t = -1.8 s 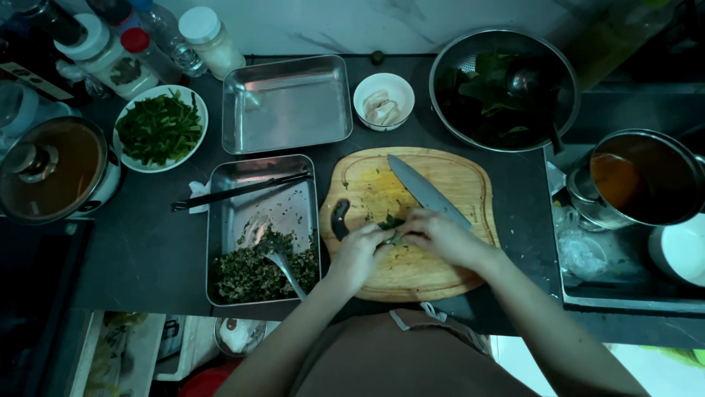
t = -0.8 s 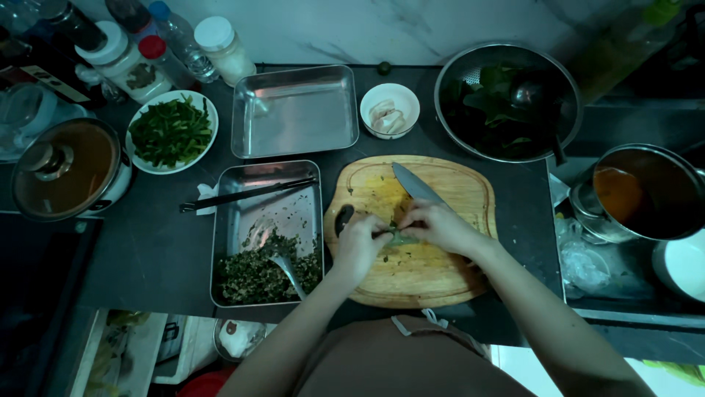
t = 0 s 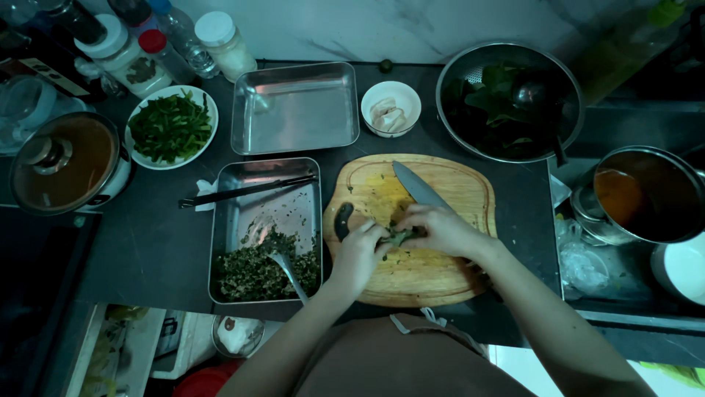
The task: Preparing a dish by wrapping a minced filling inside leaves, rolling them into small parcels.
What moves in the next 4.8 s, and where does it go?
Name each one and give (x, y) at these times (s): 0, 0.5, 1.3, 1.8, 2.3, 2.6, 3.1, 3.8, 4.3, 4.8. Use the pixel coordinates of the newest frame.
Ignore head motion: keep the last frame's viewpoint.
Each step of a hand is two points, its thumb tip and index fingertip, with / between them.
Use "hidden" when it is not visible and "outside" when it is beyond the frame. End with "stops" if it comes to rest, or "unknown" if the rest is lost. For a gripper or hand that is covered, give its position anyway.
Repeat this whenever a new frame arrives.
rolled green leaf parcel: (399, 237) (397, 239) (393, 234) (396, 233) (404, 235) (405, 237) (403, 237) (400, 236) (401, 236) (391, 218)
left hand: (391, 244)/(387, 240) (391, 246)/(391, 235) (391, 237)/(380, 225) (397, 240)/(393, 222) (394, 241)/(397, 230) (395, 240)/(399, 231) (395, 242)/(399, 233) (398, 242)/(391, 222) (396, 239)/(395, 226) (386, 197)/(382, 180)
right hand: (398, 247)/(402, 235) (402, 255)/(411, 237) (396, 248)/(400, 218) (394, 245)/(399, 225) (426, 220)/(421, 215) (422, 237)/(424, 224) (413, 240)/(411, 225) (401, 233)/(405, 221) (399, 232)/(399, 224) (389, 219)/(391, 210)

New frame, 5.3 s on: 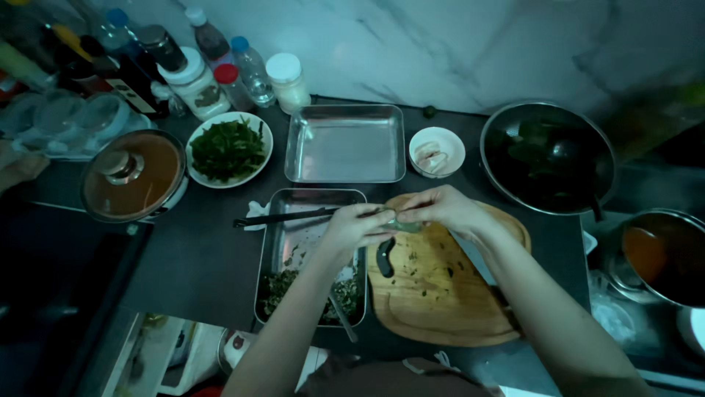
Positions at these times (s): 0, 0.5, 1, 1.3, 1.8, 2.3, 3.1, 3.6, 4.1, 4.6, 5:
rolled green leaf parcel: (403, 224) (399, 229) (409, 228) (412, 228) (408, 231) (390, 207) (376, 170) (386, 174) stops
left hand: (398, 212)/(384, 208) (400, 233)/(391, 218) (406, 234)/(397, 218) (411, 234)/(404, 218) (407, 238)/(402, 220) (386, 206)/(381, 195) (375, 170)/(369, 163) (387, 171)/(382, 167) (378, 163)/(375, 160) (357, 139)/(356, 137) (419, 172)/(419, 166)
right hand: (395, 220)/(401, 211) (405, 227)/(405, 215) (438, 228)/(440, 221) (441, 222)/(435, 224) (432, 226)/(426, 228) (408, 204)/(408, 202) (377, 166)/(378, 165) (388, 173)/(393, 162) (382, 158)/(390, 160) (501, 134)/(502, 128) (537, 173)/(547, 163)

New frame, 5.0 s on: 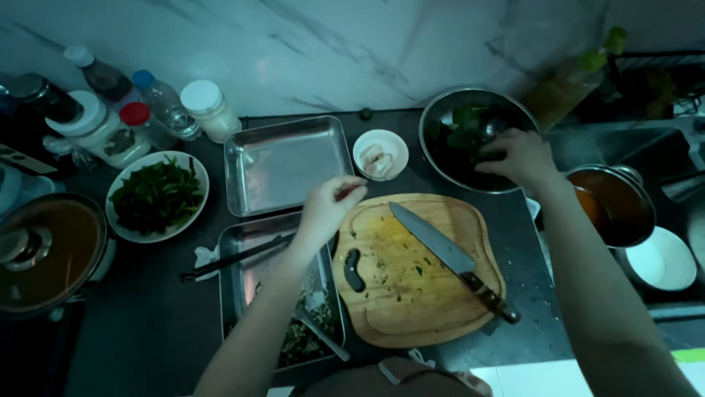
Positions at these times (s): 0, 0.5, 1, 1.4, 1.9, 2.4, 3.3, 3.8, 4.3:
chef's knife with dark handle: (454, 258) (454, 258) (454, 258) (454, 258) (458, 247) (510, 123) (520, 133) stops
large heart-shaped green leaf: hidden hidden (462, 200) (414, 248) (409, 250) (421, 256) (411, 244) (404, 254) (418, 282)
large heart-shaped green leaf: hidden hidden hidden hidden (422, 283) (436, 293) (461, 257) (469, 230) (462, 245)
left hand: (364, 190)/(364, 183) (395, 219)/(392, 209) (466, 206)/(441, 181) (421, 245)/(404, 236) (390, 251)/(390, 237) (403, 255)/(403, 241) (405, 240)/(391, 239) (412, 266)/(387, 253) (384, 300)/(389, 297)
right hand: (476, 164)/(482, 152) (496, 136)/(503, 132) (479, 177)/(476, 181) (450, 232)/(432, 230) (475, 276)/(472, 256) (523, 142)/(514, 130) (443, 254)/(441, 240) (438, 244)/(449, 226) (419, 276)/(414, 237)

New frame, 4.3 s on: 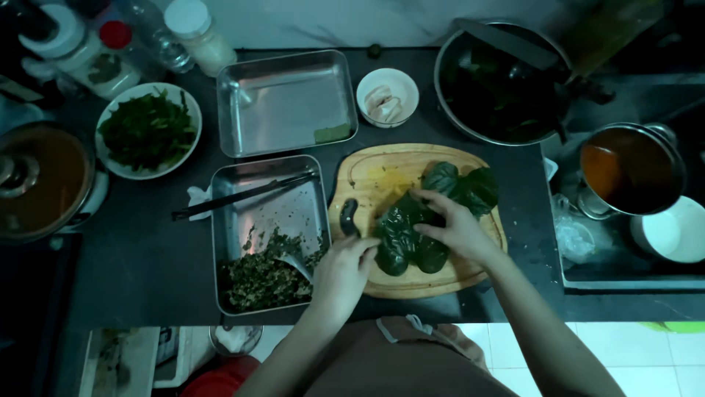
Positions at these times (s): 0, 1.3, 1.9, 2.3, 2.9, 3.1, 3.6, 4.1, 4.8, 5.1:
large heart-shaped green leaf: (410, 235) (411, 227) (406, 233) (407, 238) (408, 237) (408, 237) (408, 234) (409, 235) (402, 235) (394, 234)
left hand: (373, 250)/(379, 248) (410, 253)/(413, 241) (410, 245)/(409, 239) (407, 233)/(424, 220) (414, 249)/(415, 226) (413, 251)/(414, 226) (416, 263)/(414, 225) (413, 264)/(414, 217) (395, 234)/(388, 219) (385, 251)/(363, 238)
right hand: (412, 229)/(411, 189) (422, 250)/(450, 247) (422, 265)/(417, 245) (422, 266)/(415, 246) (419, 279)/(419, 260) (422, 282)/(419, 262) (432, 274)/(422, 257) (429, 237)/(424, 228) (416, 252)/(423, 246) (416, 253)/(408, 254)

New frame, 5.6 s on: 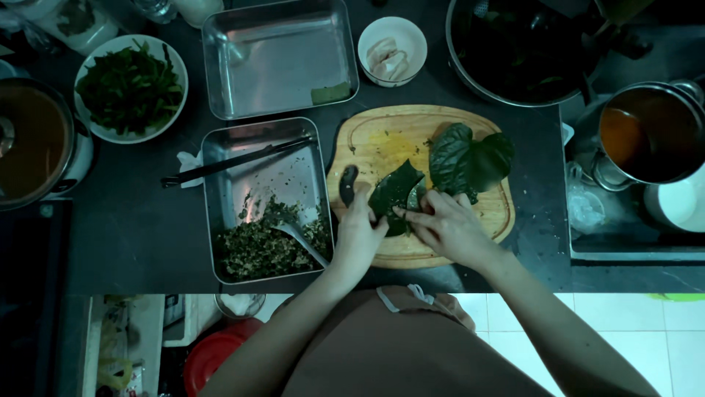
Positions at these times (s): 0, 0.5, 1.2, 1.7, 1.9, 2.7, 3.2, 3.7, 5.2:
left hand: (383, 219)/(371, 189) (391, 224)/(399, 209) (398, 215)/(398, 204) (402, 217)/(399, 208) (402, 219)/(404, 195) (392, 225)/(388, 209) (399, 235)/(394, 203) (400, 246)/(395, 182) (405, 255)/(432, 204)
right hand: (411, 227)/(407, 221) (410, 226)/(411, 222) (413, 227)/(412, 214) (409, 230)/(411, 210) (410, 230)/(418, 215) (416, 230)/(407, 223) (416, 230)/(411, 224) (416, 228)/(409, 223) (423, 234)/(425, 227)

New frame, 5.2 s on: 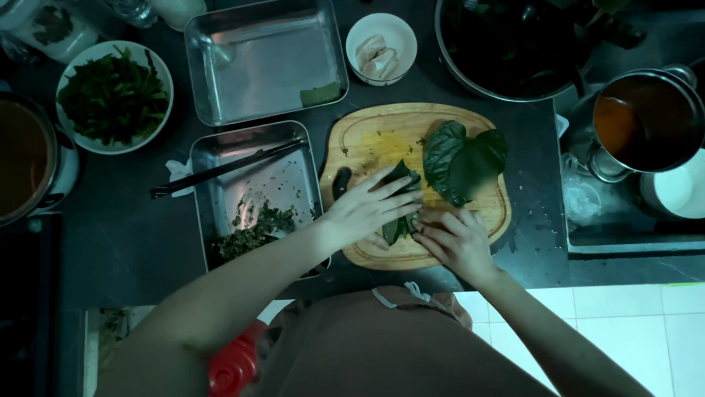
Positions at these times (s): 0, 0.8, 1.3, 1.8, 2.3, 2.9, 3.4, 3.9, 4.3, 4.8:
metal spoon: (285, 234) (285, 234) (285, 234) (285, 234) (285, 234) (285, 234) (285, 234) (161, 288) (64, 294) (158, 254)
left hand: (399, 257)/(425, 205) (409, 227)/(426, 198) (407, 237)/(428, 194) (405, 242)/(428, 192) (398, 247)/(399, 219) (402, 251)/(396, 216) (271, 250)/(252, 223) (204, 283)/(189, 274) (199, 266)/(200, 261) (230, 254)/(216, 243)
right hand: (416, 236)/(418, 229) (416, 235)/(419, 232) (418, 237)/(418, 229) (418, 232)/(424, 227) (417, 229)/(420, 223) (414, 232)/(424, 216) (412, 226)/(410, 210) (294, 245)/(287, 235) (273, 229)/(273, 230) (309, 209)/(300, 213)

